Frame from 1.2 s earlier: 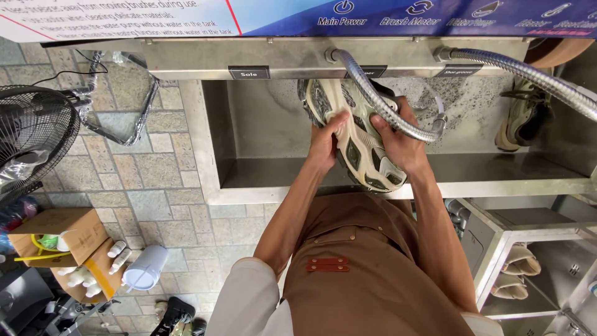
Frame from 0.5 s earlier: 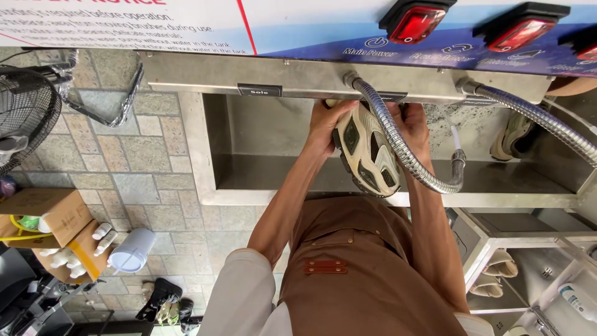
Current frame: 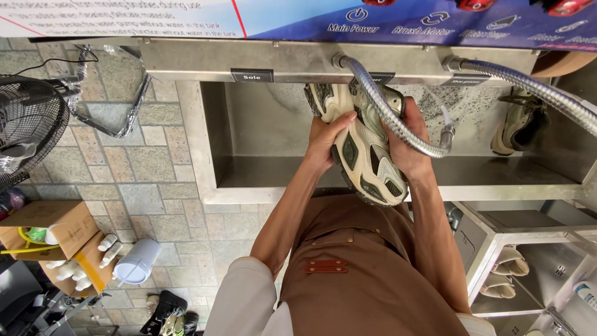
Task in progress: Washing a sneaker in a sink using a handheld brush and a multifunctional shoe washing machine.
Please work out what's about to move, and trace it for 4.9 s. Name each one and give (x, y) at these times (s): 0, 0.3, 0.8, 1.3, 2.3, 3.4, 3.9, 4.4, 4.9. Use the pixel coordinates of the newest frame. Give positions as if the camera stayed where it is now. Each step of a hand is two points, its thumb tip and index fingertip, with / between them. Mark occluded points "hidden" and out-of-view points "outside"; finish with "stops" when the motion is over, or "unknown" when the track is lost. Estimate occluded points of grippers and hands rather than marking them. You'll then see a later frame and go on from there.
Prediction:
cream and green sneaker: (360, 140) (362, 138) (361, 137) (356, 135) (363, 134) (363, 168) (329, 113) (321, 101) (322, 102)
left hand: (353, 116)/(353, 112) (359, 122)/(357, 113) (362, 133)/(357, 123) (358, 138)/(354, 127) (356, 112)/(339, 100) (359, 180)/(334, 136) (335, 132)/(297, 80) (323, 110)/(298, 70) (329, 117)/(308, 76)
right hand: (384, 117)/(388, 116) (388, 121)/(392, 118) (389, 131)/(396, 130) (388, 135)/(393, 133) (386, 108)/(392, 110) (390, 198)/(396, 171) (353, 123)/(356, 101) (343, 84)/(343, 76) (349, 80)/(350, 79)

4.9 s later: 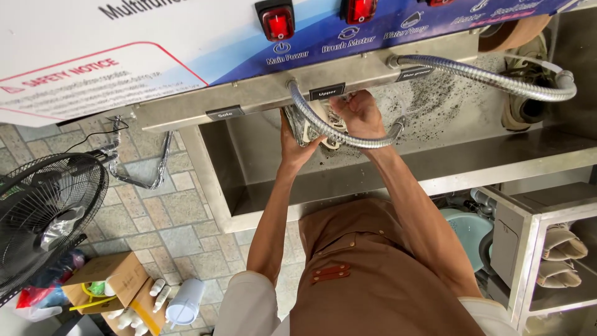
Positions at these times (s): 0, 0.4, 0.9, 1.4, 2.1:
cream and green sneaker: (315, 123) (334, 132) (337, 144) (334, 150) (326, 137)
left hand: (327, 135)/(299, 104) (334, 137)/(313, 111) (324, 132)/(313, 120) (311, 115)/(322, 118) (293, 110)/(305, 106)
right hand: (332, 100)/(334, 99) (334, 103)/(337, 90) (326, 108)/(329, 100) (341, 115)/(348, 105) (355, 126)/(351, 110)

